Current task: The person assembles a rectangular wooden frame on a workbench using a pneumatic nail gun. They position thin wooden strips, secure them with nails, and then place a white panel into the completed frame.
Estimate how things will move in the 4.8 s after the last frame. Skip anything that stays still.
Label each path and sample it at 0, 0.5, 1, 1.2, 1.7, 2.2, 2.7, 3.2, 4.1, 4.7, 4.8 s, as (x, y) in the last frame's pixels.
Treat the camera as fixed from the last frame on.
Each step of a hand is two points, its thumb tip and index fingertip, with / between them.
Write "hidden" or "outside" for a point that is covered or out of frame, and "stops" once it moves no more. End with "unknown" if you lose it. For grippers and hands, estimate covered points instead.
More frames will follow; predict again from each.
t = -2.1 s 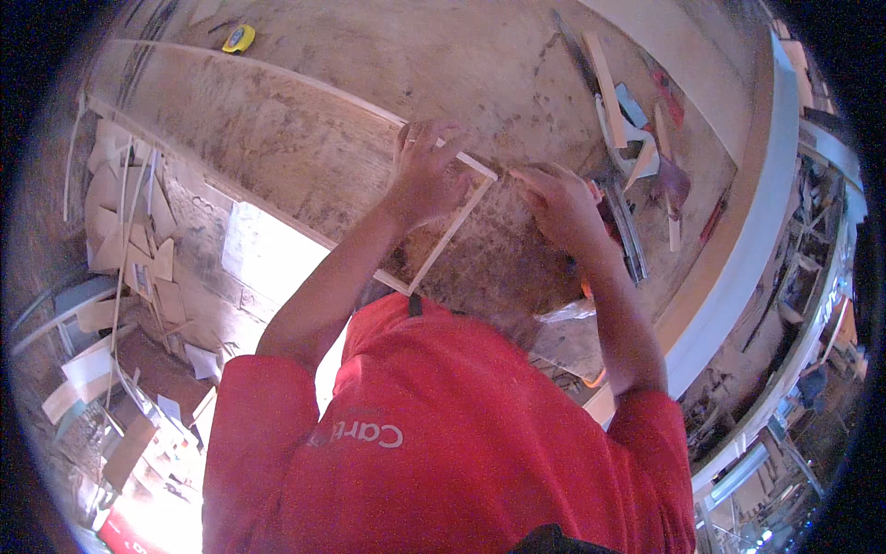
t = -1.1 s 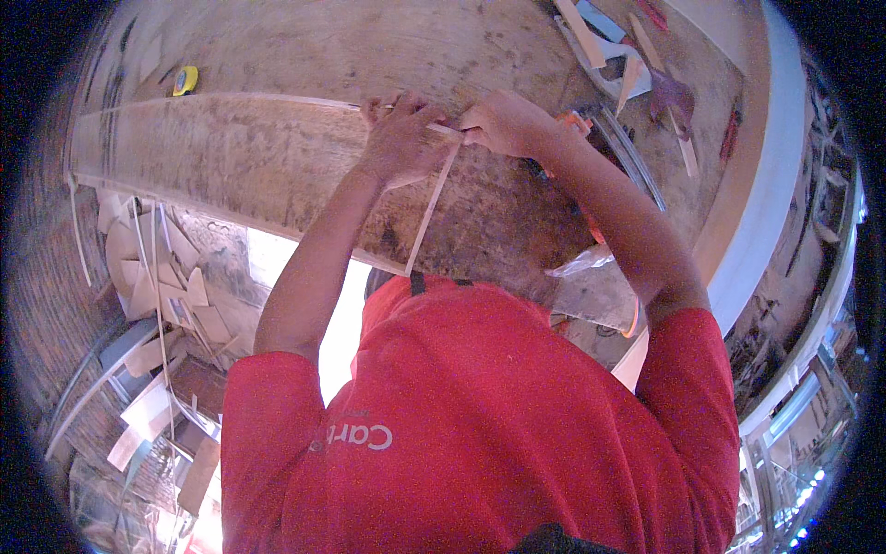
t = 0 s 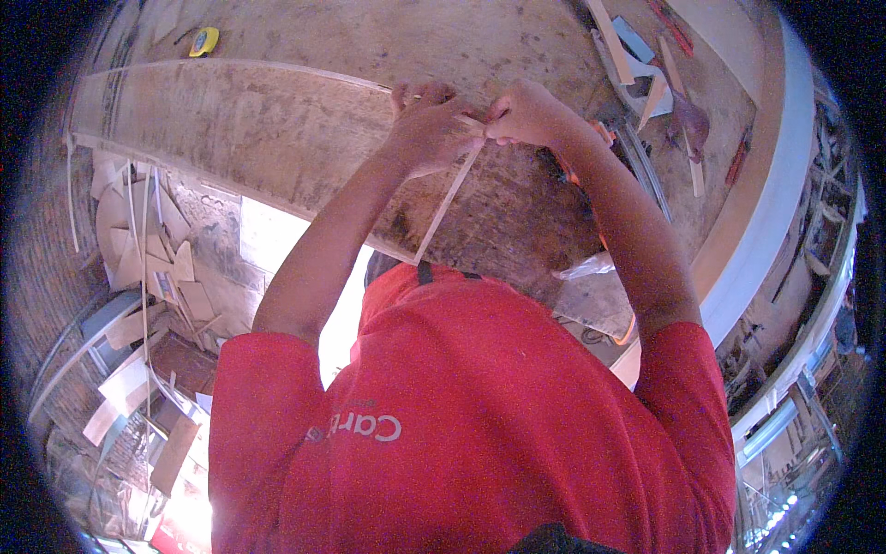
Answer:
orange pneumatic nail gun: (620, 163) (620, 163) (620, 163) (620, 163) (597, 164) (695, 155) (571, 82) (555, 83) (557, 87) (593, 75) (597, 76)
left hand: (476, 140)/(468, 115) (471, 141)/(463, 117) (472, 142)/(458, 113) (473, 141)/(460, 112) (470, 141)/(461, 118) (470, 148)/(460, 126) (472, 157)/(468, 133) (474, 157)/(468, 132) (475, 156)/(464, 131) (468, 155)/(463, 129) (467, 153)/(461, 127)
right hand: (489, 134)/(494, 131) (491, 137)/(493, 124) (485, 136)/(496, 128) (492, 137)/(503, 127) (591, 212)/(612, 187) (693, 191)/(696, 171) (555, 89)/(568, 106) (543, 94)/(558, 112) (546, 96)/(557, 113) (574, 66)/(583, 87) (583, 63)/(587, 79)

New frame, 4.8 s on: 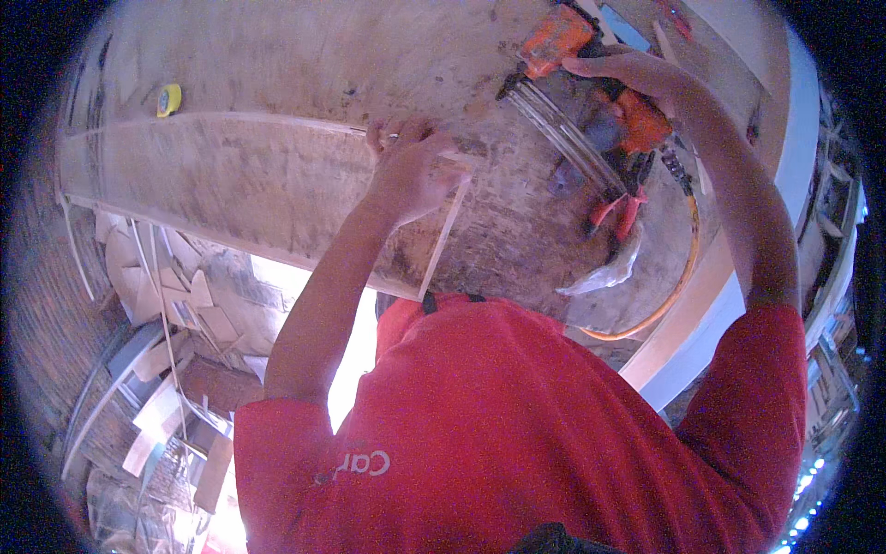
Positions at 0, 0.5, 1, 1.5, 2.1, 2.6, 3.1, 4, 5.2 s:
orange pneumatic nail gun: (588, 80) (589, 79) (589, 79) (589, 79) (589, 80) (552, 104) (549, 111) (545, 102) (546, 105)
left hand: (459, 177)/(449, 151) (449, 179)/(431, 155) (459, 198)/(449, 188) (460, 199)/(450, 175) (469, 191)/(439, 149) (468, 200)/(441, 157) (480, 208)/(439, 158) unknown
right hand: (571, 67)/(578, 82) (499, 188)/(497, 171) (461, 217)/(455, 162) (469, 212)/(471, 162) (589, 84)/(594, 56) (534, 112)/(548, 124) (530, 124)/(533, 131) (524, 118)/(539, 129) (528, 114)/(543, 126)

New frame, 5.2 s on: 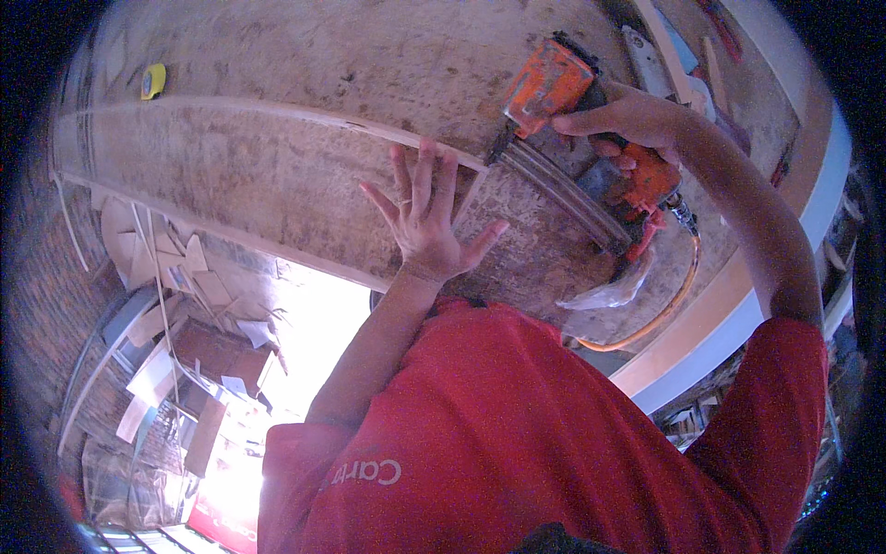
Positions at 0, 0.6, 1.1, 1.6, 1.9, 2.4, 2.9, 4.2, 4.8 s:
orange pneumatic nail gun: (576, 119) (574, 119) (573, 120) (734, 226) (750, 229) (692, 292) (692, 292) (695, 281) (456, 475)
long wooden frame: (277, 108) (276, 112) (276, 111) (245, 113) (180, 127) (216, 108) (213, 128) (228, 109) (228, 109)
left hand: (503, 223)/(447, 151) (504, 224)/(449, 153) (504, 222)/(449, 149) (510, 216)/(465, 146) (376, 233)/(331, 216) (265, 222)/(244, 212) (239, 221)/(221, 210) (243, 258)/(229, 251) (297, 282)/(295, 277)
right hand: (552, 124)/(566, 135) (552, 129)/(567, 140) (551, 125)/(566, 131) (753, 237)/(747, 226) (742, 225)/(758, 216) (515, 236)/(546, 213) (479, 231)/(503, 221) (670, 281)/(697, 278) (468, 432)/(495, 439)

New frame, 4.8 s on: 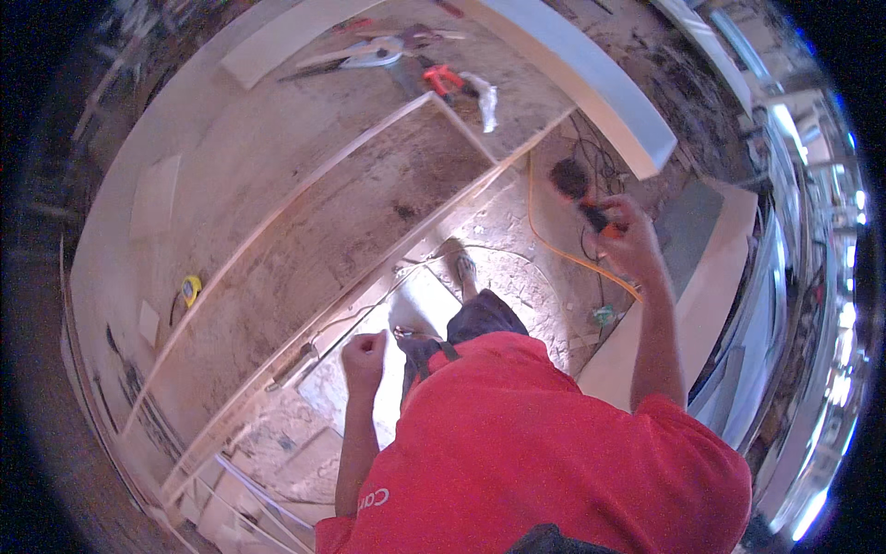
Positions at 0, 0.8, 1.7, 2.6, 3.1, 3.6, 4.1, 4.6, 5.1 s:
orange pneumatic nail gun: (584, 201) (449, 363) (555, 325) (357, 508) outside (250, 551) (170, 451) (182, 407) (175, 422)
orange air hose: (561, 252) (585, 249) (688, 240) (775, 412) (423, 354) (305, 257) (260, 249) stops
left hand: (384, 337)/(383, 343) (413, 364)/(425, 343) (519, 318)/(547, 322) (340, 518)/(360, 492) outside outside/(252, 549) (161, 461)/(171, 449) (170, 404)/(179, 402) (179, 446)/(177, 441)
right hand: (589, 233)/(599, 205) (556, 305)/(564, 287) (724, 204)/(720, 206) unknown

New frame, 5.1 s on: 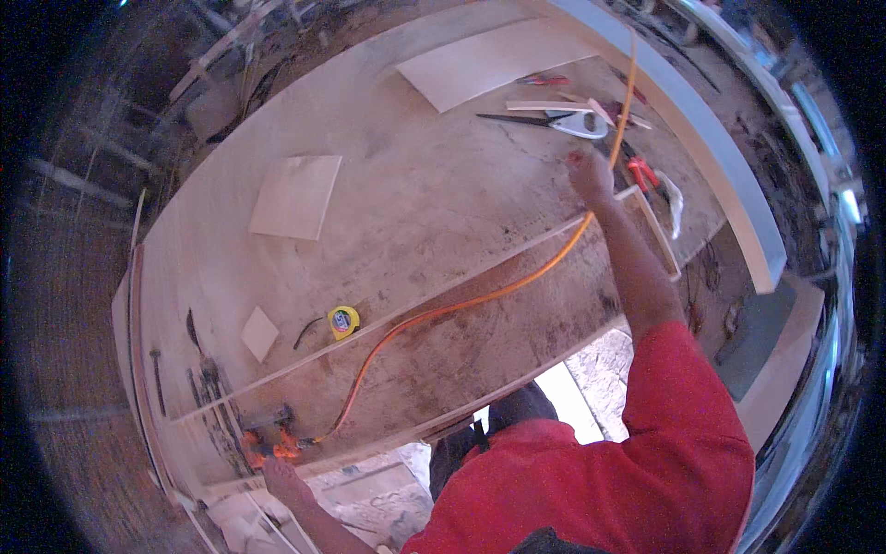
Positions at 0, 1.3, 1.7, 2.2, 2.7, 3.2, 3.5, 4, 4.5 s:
short wooden strip: (547, 105) (359, 369) (295, 448) (204, 463) (191, 465) (190, 473) (190, 461) (190, 450) (194, 443)
left hand: (269, 467)/(263, 459) (474, 525)/(475, 531) outside outside (263, 536)/(261, 532) (209, 503)/(209, 497) (210, 499)/(209, 493) (205, 487)/(204, 481) (204, 474)/(204, 468)
right hand: (567, 163)/(565, 158) (378, 360)/(373, 355) (324, 446)/(320, 441) (215, 460)/(213, 454) (200, 458)/(201, 459) (202, 471)/(203, 462) (198, 461)/(201, 448) (203, 458)/(203, 446) (212, 459)/(210, 447)

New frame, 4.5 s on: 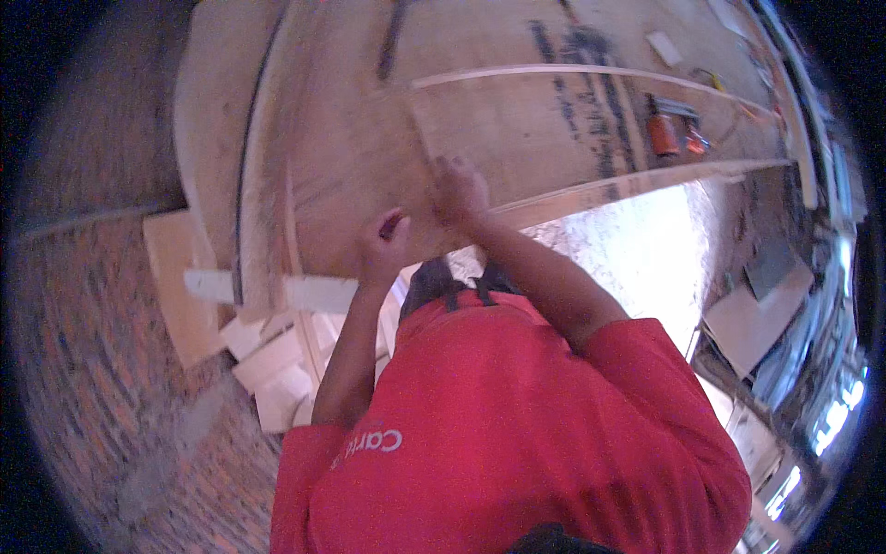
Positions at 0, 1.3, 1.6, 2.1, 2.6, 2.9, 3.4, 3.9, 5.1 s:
orange pneumatic nail gun: (673, 129) (673, 129) (673, 129) (673, 129) (673, 129) (673, 129) (673, 129) (673, 129) (692, 52)
long wooden frame: (616, 71) (616, 71) (583, 68) (592, 69) (575, 87) (572, 94) (593, 107) (595, 113) (569, 95)
short wooden strip: (422, 145) (427, 165) (427, 165) (414, 133) (422, 158) (424, 159) (410, 176) (396, 192) hidden
left hand: (404, 221)/(399, 212) (399, 263)/(390, 267) (398, 192)/(386, 197) (417, 121)/(404, 127) (413, 130)/(405, 128) (413, 130)/(405, 126) (402, 144)/(398, 145) (377, 145)/(377, 151) (393, 129)/(391, 133)
right hand: (427, 189)/(434, 166) (670, 143)/(665, 122) (596, 93)/(587, 76) (475, 82)/(459, 74) (478, 97)/(462, 96) (479, 101)/(462, 101) (477, 122)/(464, 121) (601, 106)/(593, 93) (709, 72)/(697, 46)

